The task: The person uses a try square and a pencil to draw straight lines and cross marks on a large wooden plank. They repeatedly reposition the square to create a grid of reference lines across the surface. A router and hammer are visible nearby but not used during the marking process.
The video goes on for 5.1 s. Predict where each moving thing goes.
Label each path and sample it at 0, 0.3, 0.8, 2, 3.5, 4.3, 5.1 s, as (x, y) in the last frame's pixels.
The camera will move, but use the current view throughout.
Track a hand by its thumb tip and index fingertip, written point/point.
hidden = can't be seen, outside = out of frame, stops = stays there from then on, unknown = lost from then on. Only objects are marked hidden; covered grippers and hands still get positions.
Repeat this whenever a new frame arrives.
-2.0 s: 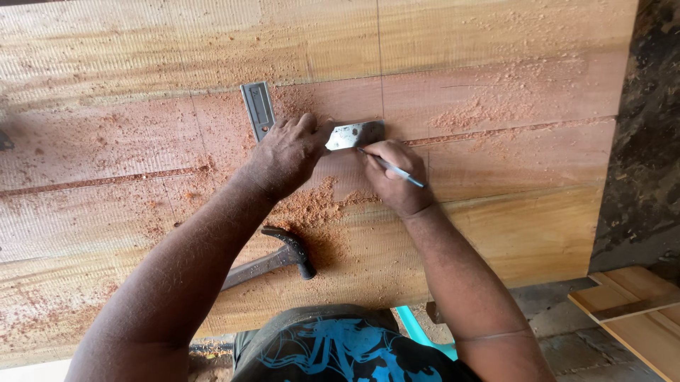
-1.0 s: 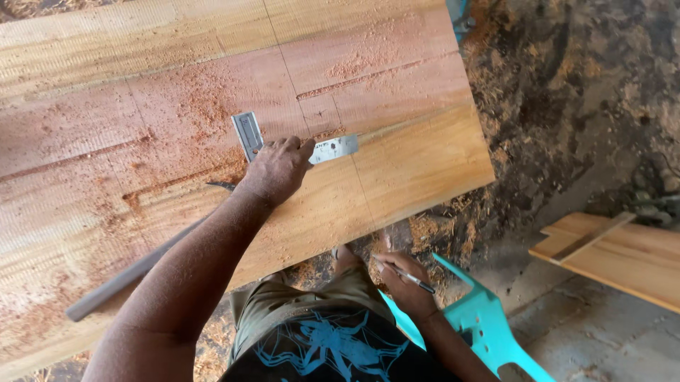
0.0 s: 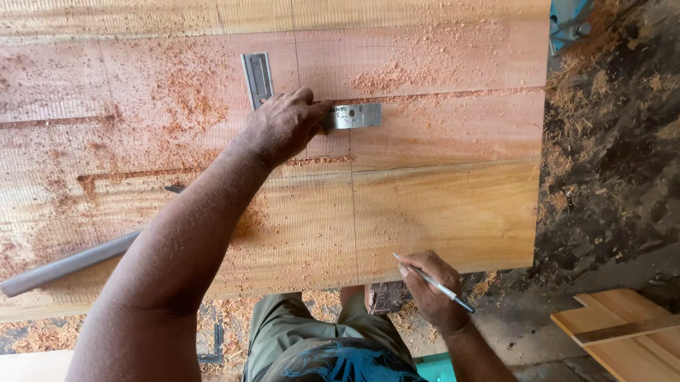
metal try square: (338, 117) (336, 115) (335, 114) (317, 108) (339, 249) (340, 245) (329, 239)
white marking pen: (435, 283) (435, 277) (440, 188) (462, 183) (436, 297) (418, 277) (445, 278)
left hand: (325, 121)/(334, 108) (321, 123)/(327, 112) (322, 122)/(330, 108) (304, 121)/(311, 109) (323, 259)/(335, 235) (327, 258)/(343, 241) (329, 242)/(348, 218)
right hand: (403, 268)/(402, 261) (404, 262)/(403, 256) (411, 165)/(406, 168) (436, 157)/(438, 151) (409, 278)/(409, 270) (390, 259)/(391, 252) (301, 212)/(302, 206)

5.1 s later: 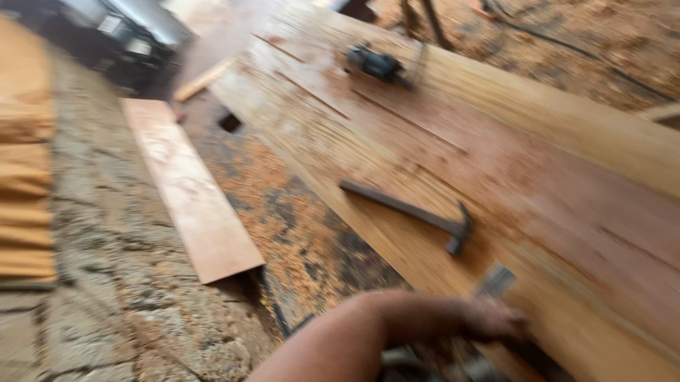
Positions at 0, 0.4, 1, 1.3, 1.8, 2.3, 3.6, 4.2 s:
metal try square: (523, 345) (529, 357) (362, 299) (320, 285) (308, 293) (317, 210) (358, 163) (365, 168)
white marking pen: outside outside outside (403, 248) (466, 275) outside (354, 224) (464, 279)
claw hammer: (412, 211) (412, 211) (412, 211) (412, 211) (448, 256) outside outside outside
left hand: (521, 346)/(558, 348) (517, 353)/(538, 351) (354, 322)/(360, 309) (313, 306)/(320, 296) (306, 308)/(309, 299) (311, 226)/(310, 212) (344, 173)/(352, 158) (354, 176)/(363, 162)
right hand: (525, 302)/(529, 300) outside (494, 356)/(503, 344) (379, 236)/(397, 211) (449, 261)/(456, 249) (613, 344)/(623, 341) (357, 197)/(359, 213) (465, 263)/(488, 261)

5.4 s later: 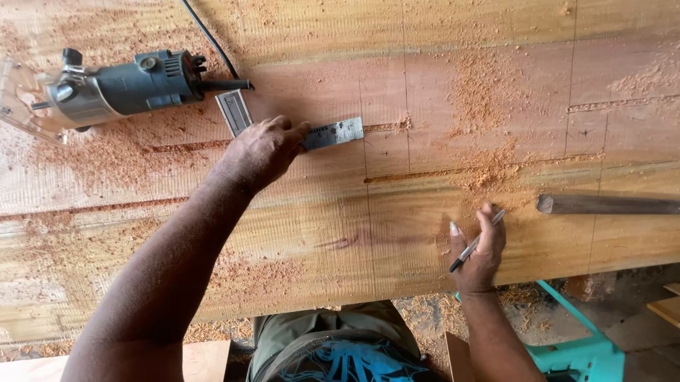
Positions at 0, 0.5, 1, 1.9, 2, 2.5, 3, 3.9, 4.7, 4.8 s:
metal try square: (316, 138) (314, 138) (310, 138) (315, 135) (315, 135) (314, 134) (314, 134) (313, 131) (323, 255) (324, 258)
white marking pen: (476, 242) (440, 212) (432, 221) (432, 220) (432, 220) (436, 205) (379, 160) (391, 175) (442, 277) (441, 278)
left hand: (301, 146)/(308, 128) (301, 154)/(309, 125) (295, 147)/(309, 127) (303, 148)/(311, 122) (303, 147)/(311, 123) (301, 146)/(310, 123) (300, 143)/(305, 131) (302, 137)/(309, 129) (309, 268)/(315, 245) (308, 269)/(316, 249)
right hand: (452, 225)/(480, 210) (417, 195)/(435, 173) (407, 201)/(428, 179) (409, 206)/(430, 186) (409, 207)/(430, 186) (423, 187)/(409, 176) (349, 148)/(350, 144) (359, 159)/(360, 165) (417, 260)/(415, 256) (415, 264)/(414, 261)

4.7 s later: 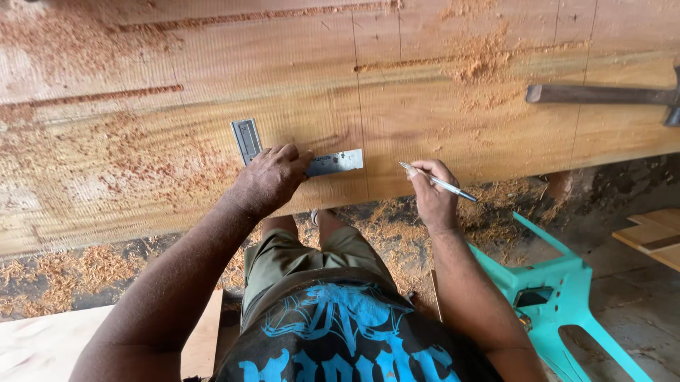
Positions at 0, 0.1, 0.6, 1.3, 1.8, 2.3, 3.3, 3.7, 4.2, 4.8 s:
metal try square: (319, 166) (320, 170) (322, 174) (322, 173) (325, 175) (326, 174) outside outside outside outside
white marking pen: (439, 183) (438, 184) (434, 195) (383, 196) (375, 199) (377, 205) (420, 40) outside outside outside
left hand: (305, 179)/(311, 156) (304, 181)/(312, 161) (304, 181)/(313, 165) (306, 184)/(315, 162) (306, 184)/(317, 164) (305, 182)/(318, 162) outside outside outside outside
right hand: (414, 168)/(412, 165) (411, 173)/(410, 170) (408, 185)/(408, 183) (357, 190)/(359, 184) (353, 189)/(354, 183) (353, 193)/(352, 186) (394, 42)/outside outside outside outside

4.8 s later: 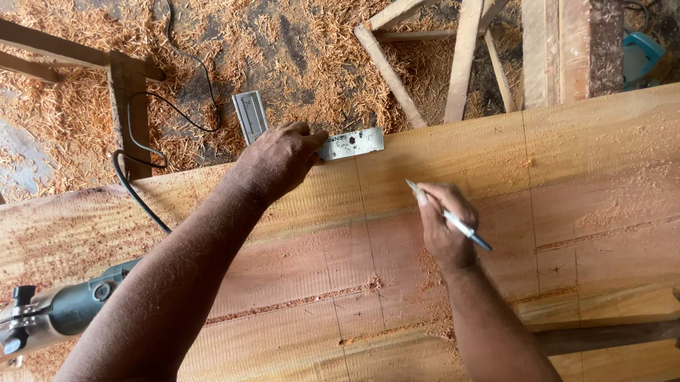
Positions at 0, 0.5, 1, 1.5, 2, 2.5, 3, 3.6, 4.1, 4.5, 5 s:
metal try square: (334, 147) (334, 147) (334, 148) (366, 249) (354, 255) (354, 256) (355, 256) (356, 257) outside outside outside
white marking pen: (449, 216) (427, 168) (424, 167) (469, 301) (451, 327) (457, 310) (439, 279) (443, 275) (431, 355) outside outside
left hand: (324, 156)/(323, 147) (322, 155)/(322, 147) (322, 156)/(323, 148) (346, 257)/(354, 242) (340, 267)/(346, 243) (340, 266)/(346, 245) (340, 267)/(347, 244) (343, 270)/(347, 248) outside outside outside
right hand: (424, 189)/(421, 184) (400, 152)/(402, 150) (398, 148)/(399, 148) (441, 273)/(441, 267) (423, 306)/(424, 297) (430, 287)/(430, 281) (416, 260)/(416, 258) (418, 250)/(419, 252) (405, 334)/(403, 322) outside outside

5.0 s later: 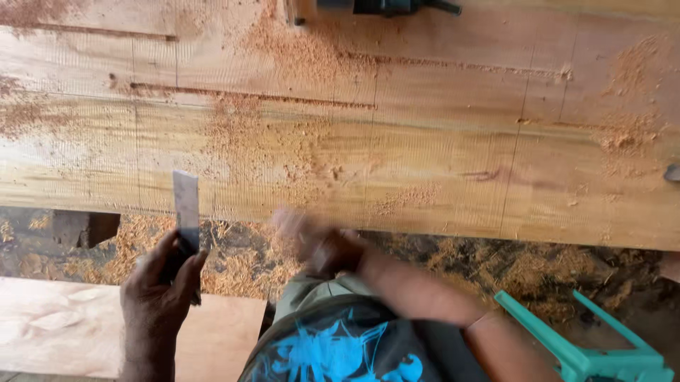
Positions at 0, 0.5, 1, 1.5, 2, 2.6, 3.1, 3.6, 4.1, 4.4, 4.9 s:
metal try square: (188, 228) (328, 109) (358, 92) (363, 90) (364, 90) (361, 89) (363, 83) (362, 83) (363, 83) (363, 83) (363, 105)
white marking pen: (385, 231) (347, 228) (440, 194) (434, 57) (422, 12) (587, 41) (435, 147) (438, 145) (432, 114) (435, 115) (469, 169)
blue-grey trim router: (356, 5) (356, 5) (356, 5) (356, 5) outside (570, 26) (568, 41) stops
left hand: (200, 263)/(180, 234) (312, 124)/(312, 92) (330, 93)/(351, 81) (342, 91)/(359, 73) (342, 97)/(359, 74) (345, 92)/(357, 76) (348, 87)/(360, 74) (349, 86)/(359, 74) (349, 86)/(359, 73) (349, 85)/(359, 72) (349, 115)/(355, 98)
right hand: (285, 257)/(277, 234) (320, 231)/(313, 215) (416, 182)/(417, 177) (398, 46)/(418, 18) outside (549, 39)/(594, 10) (422, 129)/(419, 122) (419, 125)/(418, 125) (414, 96)/(416, 95) (415, 96)/(415, 97) (448, 149)/(449, 147)

